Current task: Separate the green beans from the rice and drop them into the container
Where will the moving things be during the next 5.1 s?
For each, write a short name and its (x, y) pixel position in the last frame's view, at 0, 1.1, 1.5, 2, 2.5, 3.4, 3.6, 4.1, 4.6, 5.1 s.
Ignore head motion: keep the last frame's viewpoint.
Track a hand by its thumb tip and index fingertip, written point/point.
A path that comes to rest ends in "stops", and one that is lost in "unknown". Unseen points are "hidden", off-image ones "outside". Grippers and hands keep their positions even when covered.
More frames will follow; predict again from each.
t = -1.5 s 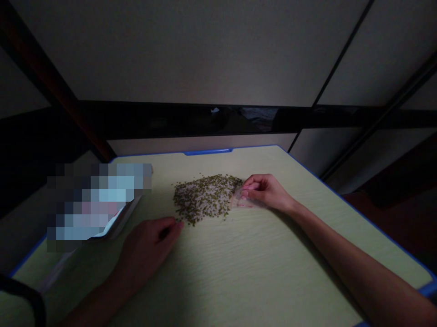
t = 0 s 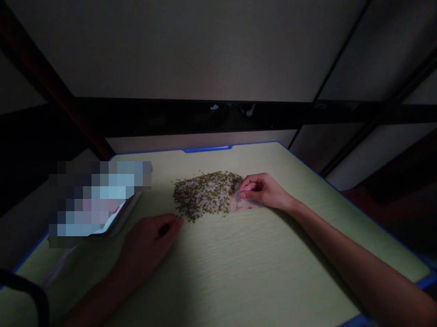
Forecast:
clear pink plastic protractor: (244, 202) (244, 197) (243, 200) (239, 203) (239, 206) (240, 207) (240, 205) (234, 204) (234, 223) (234, 220)
right hand: (237, 198)/(240, 195) (238, 195)/(241, 192) (236, 197)/(240, 195) (233, 199)/(236, 197) (234, 202)/(236, 198) (234, 203)/(237, 201) (234, 202)/(236, 200) (227, 202)/(230, 199) (230, 221)/(229, 215) (228, 218)/(229, 211)

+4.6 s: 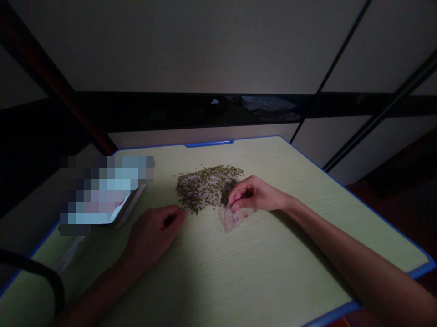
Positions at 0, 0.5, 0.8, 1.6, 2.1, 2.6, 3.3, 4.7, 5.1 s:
clear pink plastic protractor: (236, 214) (236, 211) (229, 230) (269, 276) (252, 205) (256, 167) stops
right hand: (232, 212)/(231, 206) (230, 210)/(230, 203) (224, 228)/(221, 222) (271, 286)/(258, 277) (247, 204)/(253, 198) (259, 166)/(255, 157) (260, 167)/(262, 162) stops

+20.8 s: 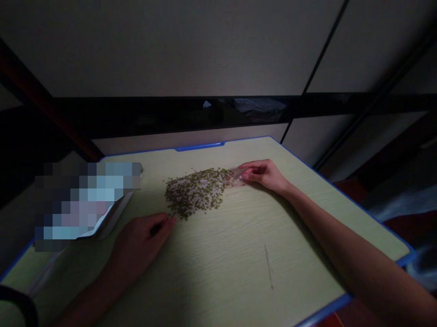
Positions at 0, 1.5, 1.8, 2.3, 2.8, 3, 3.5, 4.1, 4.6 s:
clear pink plastic protractor: (238, 177) (236, 181) (235, 182) (235, 185) (234, 191) (235, 197) (245, 235) (273, 276) (250, 208)
right hand: (242, 178)/(237, 171) (240, 182)/(234, 174) (239, 183)/(233, 175) (238, 184)/(231, 176) (238, 188)/(230, 182) (241, 194)/(232, 188) (247, 229)/(240, 225) (272, 281)/(268, 269) (253, 208)/(244, 200)

